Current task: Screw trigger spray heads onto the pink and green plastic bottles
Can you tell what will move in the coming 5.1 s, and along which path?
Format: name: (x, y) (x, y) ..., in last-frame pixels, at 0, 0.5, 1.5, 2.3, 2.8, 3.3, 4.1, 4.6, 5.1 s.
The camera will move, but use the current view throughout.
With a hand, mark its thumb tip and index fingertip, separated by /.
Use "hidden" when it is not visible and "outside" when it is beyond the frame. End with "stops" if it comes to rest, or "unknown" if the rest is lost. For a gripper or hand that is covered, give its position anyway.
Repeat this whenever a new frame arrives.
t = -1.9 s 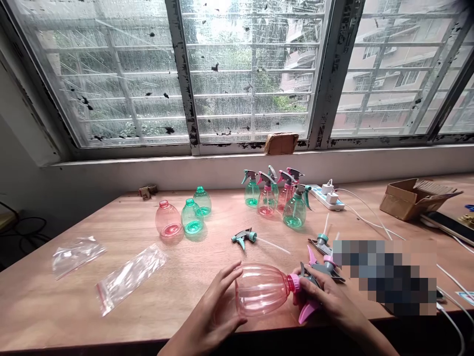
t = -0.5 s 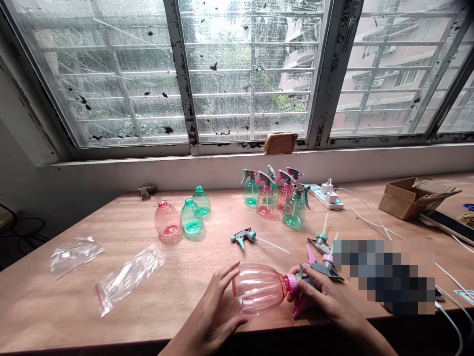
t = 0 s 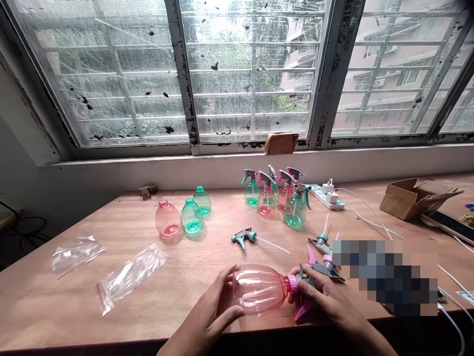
pink plastic bottle: (259, 289) (259, 291) (258, 295) (256, 291) (261, 278) (274, 214) stops
pink and grey spray head: (304, 291) (304, 291) (304, 292) (302, 285) (310, 270) (291, 196) (281, 194) stops
left hand: (240, 306)/(237, 266) (242, 319)/(238, 267) (246, 337)/(239, 271) (248, 331)/(238, 273) (244, 321)/(230, 260) (241, 318)/(243, 275) (240, 316)/(243, 276) (242, 313)/(246, 276) (238, 303)/(243, 277)
right hand: (296, 279)/(292, 281) (297, 281)/(290, 283) (300, 290)/(288, 283) (294, 274)/(284, 265) (316, 270)/(303, 269) (289, 198)/(292, 194) (279, 191)/(290, 183) (200, 224)/(209, 206) (185, 231)/(197, 211)

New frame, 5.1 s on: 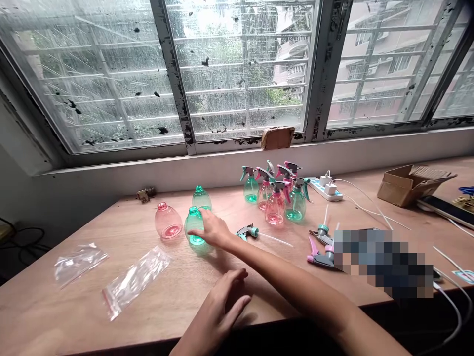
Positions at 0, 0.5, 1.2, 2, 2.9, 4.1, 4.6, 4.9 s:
green plastic bottle: (195, 228) (242, 279) (239, 277) (247, 281) (251, 286) (247, 283) (243, 280) (241, 279)
teal and grey spray head: (248, 232) (248, 232) (247, 235) (376, 264) (360, 264) (247, 234) (254, 229) (252, 229)
left hand: (245, 300)/(249, 275) (249, 308)/(229, 257) (245, 302)/(228, 257) (240, 307)/(236, 263) (245, 315)/(240, 265) (247, 312)/(237, 261) (244, 305)/(234, 259) (241, 303)/(232, 259)
right hand: (187, 233)/(198, 212) (239, 296)/(247, 249) (271, 257)/(270, 261) (298, 253)/(294, 255) (278, 250)/(270, 258) (244, 261)/(232, 254) (250, 246)/(241, 250) (253, 244)/(240, 248)

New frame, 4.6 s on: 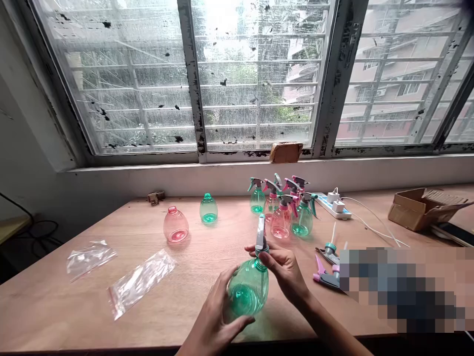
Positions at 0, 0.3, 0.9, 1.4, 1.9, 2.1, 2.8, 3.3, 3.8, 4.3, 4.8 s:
teal and grey spray head: (261, 237) (259, 238) (269, 235) (276, 235) (265, 238) (261, 234) (294, 260) (298, 265) (297, 268) (300, 274) (299, 273)
left hand: (247, 316)/(240, 267) (245, 313)/(238, 266) (247, 318)/(241, 267) (251, 324)/(242, 270) (248, 314)/(238, 267) (244, 311)/(234, 268) (246, 321)/(241, 270) (246, 313)/(235, 262) (243, 300)/(232, 264) (238, 288)/(232, 266) (246, 306)/(231, 259)
right hand: (258, 254)/(249, 257) (261, 252)/(247, 255) (273, 253)/(260, 257) (274, 252)/(265, 256) (265, 255)/(276, 250) (267, 248)/(262, 242) (316, 267)/(287, 261) (297, 271)/(287, 265) (289, 281)/(284, 267) (289, 284)/(285, 275) (287, 286)/(283, 274)

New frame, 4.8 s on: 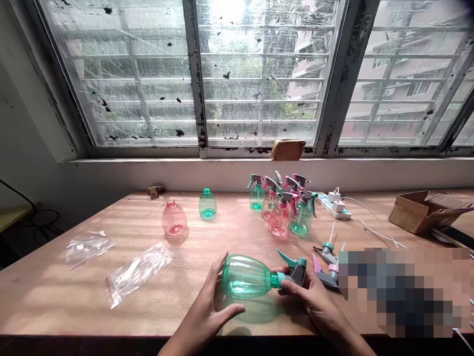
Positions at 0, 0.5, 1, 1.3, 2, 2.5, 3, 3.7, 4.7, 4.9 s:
left hand: (240, 301)/(227, 255) (233, 292)/(229, 256) (233, 287)/(227, 259) (237, 293)/(225, 255) (235, 296)/(228, 259) (237, 297)/(231, 258) (230, 284)/(227, 259) (231, 287)/(230, 259) (223, 276)/(225, 256) (229, 281)/(231, 261)

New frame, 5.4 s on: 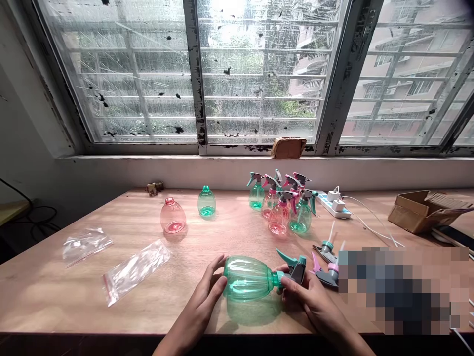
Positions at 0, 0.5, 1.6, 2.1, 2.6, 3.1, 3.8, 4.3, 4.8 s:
green plastic bottle: (248, 277) (248, 278) (248, 278) (248, 278) (249, 278) (249, 278) (248, 287) stops
left hand: (223, 275)/(225, 256) (230, 286)/(227, 256) (231, 293)/(223, 255) (232, 292)/(228, 257) (229, 286)/(228, 259) (233, 294)/(229, 258) (231, 290)/(233, 263) (231, 293)/(230, 261) (234, 301)/(233, 265)

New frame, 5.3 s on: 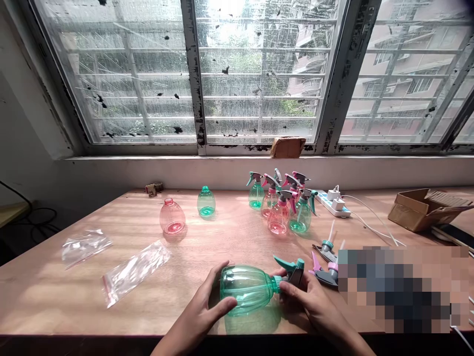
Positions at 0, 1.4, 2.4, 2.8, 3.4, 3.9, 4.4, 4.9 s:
green plastic bottle: (247, 290) (249, 256) (245, 207) stops
teal and grey spray head: (293, 273) (273, 225) (244, 184) stops
green plastic bottle: (206, 202) (206, 202) (206, 202) (202, 214) (243, 273) (244, 277) (243, 273) (244, 267)
teal and grey spray head: (325, 250) (325, 250) (325, 250) (325, 250) (325, 250) (320, 249) (321, 244) (334, 260)
left hand: (232, 295)/(230, 263) (236, 299)/(232, 260) (238, 309)/(241, 280) (236, 308)/(236, 267) (247, 311)/(230, 262) (241, 304)/(230, 262) (239, 299)/(231, 265) (235, 290)/(229, 257)
right hand: (281, 282)/(275, 276) (266, 232)/(268, 231) (201, 201)/(204, 185) (197, 212)/(200, 202) (256, 286)/(253, 248) (318, 250)/(318, 242) (328, 254)/(323, 240) (333, 263)/(337, 256)

